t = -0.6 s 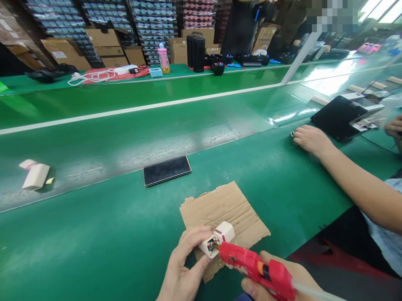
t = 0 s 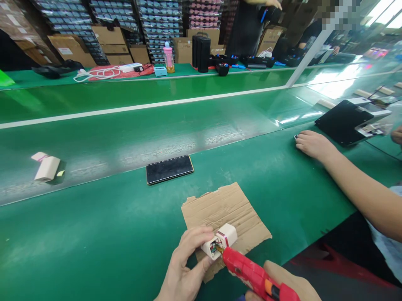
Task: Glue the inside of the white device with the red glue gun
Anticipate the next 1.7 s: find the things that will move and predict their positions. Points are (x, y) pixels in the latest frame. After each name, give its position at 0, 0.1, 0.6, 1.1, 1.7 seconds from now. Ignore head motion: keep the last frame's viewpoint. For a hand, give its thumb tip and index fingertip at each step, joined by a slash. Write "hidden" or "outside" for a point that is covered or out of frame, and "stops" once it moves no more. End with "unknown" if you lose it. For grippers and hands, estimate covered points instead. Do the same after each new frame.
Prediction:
right hand: (292, 146)/(301, 151) (292, 145)/(300, 151) (292, 147)/(301, 153) (296, 125)/(295, 136) (283, 166)/(287, 169)

